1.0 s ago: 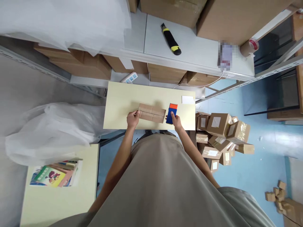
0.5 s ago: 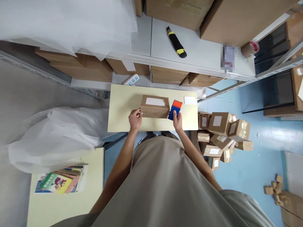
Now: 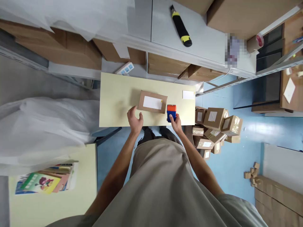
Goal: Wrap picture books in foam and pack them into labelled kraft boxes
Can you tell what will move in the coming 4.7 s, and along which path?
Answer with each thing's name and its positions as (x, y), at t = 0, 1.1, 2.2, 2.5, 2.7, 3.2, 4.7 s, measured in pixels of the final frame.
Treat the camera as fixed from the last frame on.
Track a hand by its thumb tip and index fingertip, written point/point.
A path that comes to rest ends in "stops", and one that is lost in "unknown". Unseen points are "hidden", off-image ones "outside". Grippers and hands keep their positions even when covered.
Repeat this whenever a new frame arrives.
small kraft box: (152, 102) (152, 102) (152, 102) (152, 102) (152, 102) (152, 102) (159, 99)
orange and blue tape dispenser: (171, 113) (188, 124) (185, 118) (180, 114) (179, 114) (180, 117) (181, 101)
left hand: (141, 113)/(139, 106) (187, 126)/(185, 123) (162, 118)/(162, 118) (158, 114)/(158, 114) (157, 113)/(157, 112) (158, 116)/(155, 116) (162, 107)/(158, 107)
right hand: (170, 116)/(171, 117) (188, 129)/(186, 122) (187, 122)/(187, 114) (181, 118)/(183, 112) (180, 118)/(182, 112) (179, 121)/(182, 116) (180, 105)/(181, 101)

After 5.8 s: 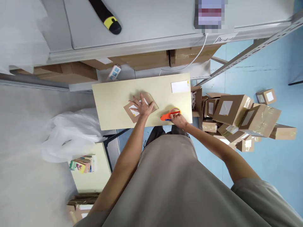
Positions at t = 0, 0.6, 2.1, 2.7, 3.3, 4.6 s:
small kraft box: (140, 107) (138, 109) (137, 112) (131, 123) (141, 112) (146, 115)
orange and blue tape dispenser: (170, 115) (163, 111) (164, 95) outside (143, 2) (143, 2)
left hand: (153, 103)/(140, 93) (154, 113)/(149, 100) (154, 118)/(154, 106) (151, 57)/(138, 7) (136, 97)/(133, 92) (135, 116)/(137, 115)
right hand: (171, 119)/(171, 114) (164, 115)/(162, 111) (161, 99)/(167, 93) (146, 19)/(145, 6) (160, 109)/(158, 112) (158, 113)/(160, 117)

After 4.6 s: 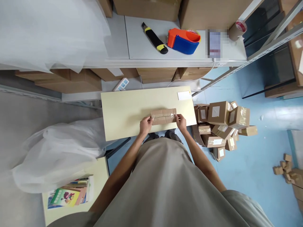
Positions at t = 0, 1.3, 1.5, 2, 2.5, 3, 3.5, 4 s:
small kraft box: (163, 116) (165, 109) stops
white label with yellow corner mark: (184, 95) (184, 95) (184, 95) (182, 95) (184, 94) (182, 92) (173, 95) (172, 95)
left hand: (153, 118)/(153, 118) (164, 111)/(158, 103) (178, 103)/(176, 97) (178, 101)/(178, 96) (180, 94)/(179, 94) unknown
right hand: (175, 113)/(175, 117) (185, 105)/(184, 104) (189, 97)/(189, 97) (187, 97)/(186, 98) (190, 93)/(188, 96) (182, 91)/(179, 95) (175, 90)/(178, 96) (175, 91)/(178, 97)

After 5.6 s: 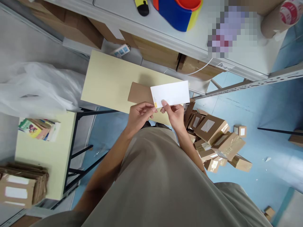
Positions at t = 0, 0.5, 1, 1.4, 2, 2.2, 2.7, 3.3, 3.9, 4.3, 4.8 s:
white label with yellow corner mark: (170, 93) (165, 97) (161, 106) (173, 110) (224, 112) (223, 119) (223, 121) (200, 111) (166, 102) (146, 100) (144, 97)
label backing paper: hidden hidden hidden (169, 113) (181, 107) (195, 107) hidden hidden hidden hidden hidden
left hand: (157, 109)/(155, 110) (160, 111)/(158, 112) (163, 115)/(162, 116) (163, 114)/(163, 114) (179, 110)/(181, 110) (191, 111)/(192, 111) (199, 109)/(201, 108) (198, 113)/(189, 112) (155, 100)/(151, 103) (135, 98)/(133, 101) (133, 96)/(134, 98)
right hand: (162, 100)/(161, 112) (164, 106)/(163, 118) (163, 114)/(161, 115) (184, 110)/(181, 112) (237, 121)/(228, 122) (238, 124)/(229, 125) (235, 127)/(226, 128) (193, 117)/(189, 117) (179, 107)/(176, 110) (155, 103)/(158, 109) (151, 101)/(152, 105)

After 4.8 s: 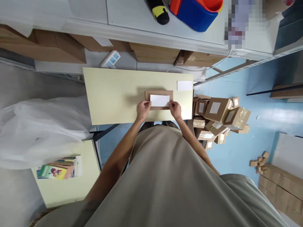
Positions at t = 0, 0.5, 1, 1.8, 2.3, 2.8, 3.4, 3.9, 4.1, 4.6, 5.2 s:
small kraft box: (159, 100) (159, 100) (159, 100) (159, 100) (159, 100) (159, 100) (159, 100) (158, 99) (160, 100) (176, 114) (197, 141)
right hand: (169, 102)/(170, 106) (170, 102)/(169, 104) (169, 104)/(169, 105) (162, 94)/(162, 96) (156, 95)/(157, 98) (153, 99)/(155, 100) (152, 103)/(155, 99) (171, 104)/(174, 101) (173, 105)/(172, 102) (190, 115)/(187, 115) (212, 146)/(207, 142)

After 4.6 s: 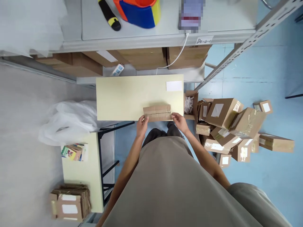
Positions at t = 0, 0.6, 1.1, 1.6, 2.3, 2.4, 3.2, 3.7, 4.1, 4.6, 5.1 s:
small kraft box: (157, 113) (181, 146) (226, 169) (295, 168) hidden hidden hidden hidden hidden hidden hidden
green and yellow picture book: (69, 153) (69, 153) (69, 153) (69, 153) (69, 153) (69, 153) (69, 153) (69, 153) (69, 153) (70, 154) (65, 157)
left hand: (148, 117)/(147, 115) (168, 146)/(168, 142) (214, 174)/(212, 171) (284, 182)/(276, 178) (196, 163)/(199, 161) (181, 165)/(183, 164) (93, 183)/(96, 181) (62, 179)/(64, 178) (49, 178)/(57, 173) unknown
right hand: (171, 115)/(170, 115) (196, 154)/(195, 148) (246, 175)/(240, 166) outside (219, 157)/(213, 153) (197, 158)/(192, 155) (91, 174)/(95, 170) (53, 163)/(59, 162) (66, 162)/(66, 161) (71, 154)/(74, 150) (68, 156)/(71, 151)

